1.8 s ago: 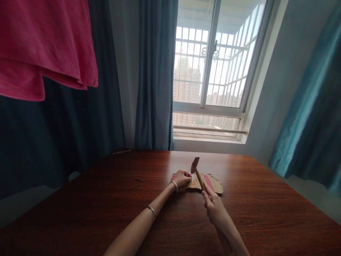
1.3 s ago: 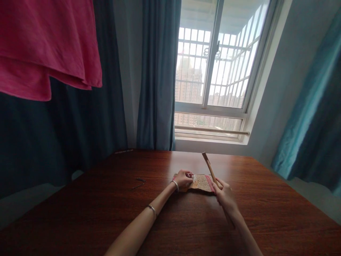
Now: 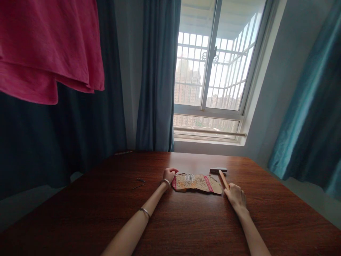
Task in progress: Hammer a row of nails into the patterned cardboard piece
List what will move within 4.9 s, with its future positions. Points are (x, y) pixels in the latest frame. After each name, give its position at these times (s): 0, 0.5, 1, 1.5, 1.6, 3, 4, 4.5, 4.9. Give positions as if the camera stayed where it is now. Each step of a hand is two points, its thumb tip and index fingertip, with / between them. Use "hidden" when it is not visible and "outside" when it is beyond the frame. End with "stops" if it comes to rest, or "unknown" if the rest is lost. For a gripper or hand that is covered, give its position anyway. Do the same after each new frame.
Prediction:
small metal nail: hidden hidden hidden hidden hidden hidden (151, 178) (184, 182) (189, 189)
left hand: (174, 173)/(178, 172) (174, 173)/(178, 172) (174, 173)/(178, 173) (174, 174)/(178, 173) (174, 174)/(178, 174) (143, 184)/(142, 188) (146, 183)/(148, 184) (181, 184)/(182, 187) (187, 193)/(188, 195)
right hand: (227, 189)/(228, 190) (227, 189)/(228, 190) (228, 185)/(230, 182) (203, 180)/(200, 180) (202, 182)/(199, 182) (206, 185)/(204, 187) (206, 185)/(204, 186) (195, 185)/(194, 188) unknown

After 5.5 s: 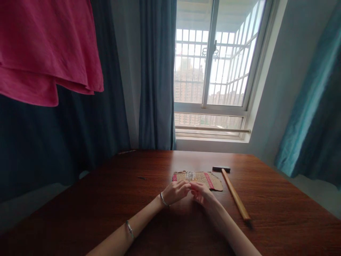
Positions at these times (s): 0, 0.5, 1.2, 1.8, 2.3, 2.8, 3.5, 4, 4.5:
small metal nail: (190, 185) (195, 173) stops
left hand: (187, 190)/(190, 189) (186, 176)/(187, 164) (194, 173)/(193, 166) (193, 171)/(193, 166) (193, 171)/(193, 170) (196, 172)/(195, 171) stops
right hand: (191, 184)/(190, 185) (196, 171)/(195, 171) (195, 172)/(193, 172) (196, 173)/(193, 173) stops

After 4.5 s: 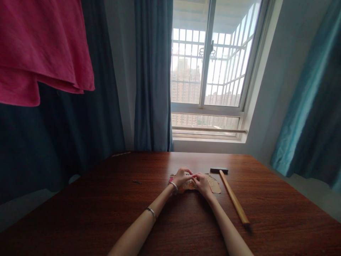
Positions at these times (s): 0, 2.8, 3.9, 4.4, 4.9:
wooden-handled hammer: (230, 191) (223, 178) (209, 191) stops
right hand: (193, 177)/(191, 178) (217, 173)/(218, 174) (210, 185)/(206, 193) (207, 183)/(204, 191) (207, 182)/(204, 190)

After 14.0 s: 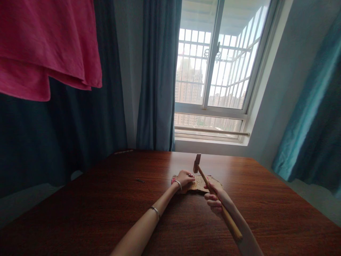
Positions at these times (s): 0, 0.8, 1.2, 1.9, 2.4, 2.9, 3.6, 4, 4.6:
wooden-handled hammer: (210, 188) (210, 190) (211, 188) (212, 191) (209, 190) (209, 193) (209, 193) (216, 190) (242, 199)
left hand: (195, 180)/(194, 180) (196, 180)/(194, 180) (195, 180)/(194, 180) (194, 179)/(193, 179) (194, 179)/(193, 179) (194, 180)/(194, 179) (194, 180)/(194, 180) (195, 180)/(195, 178) (185, 163)/(188, 169)
right hand: (207, 181)/(205, 189) (207, 182)/(205, 190) (208, 181)/(206, 188) (209, 183)/(207, 191) (207, 183)/(205, 191) (206, 183)/(204, 193) (206, 184)/(204, 193) (211, 187)/(210, 191) (240, 201)/(240, 202)

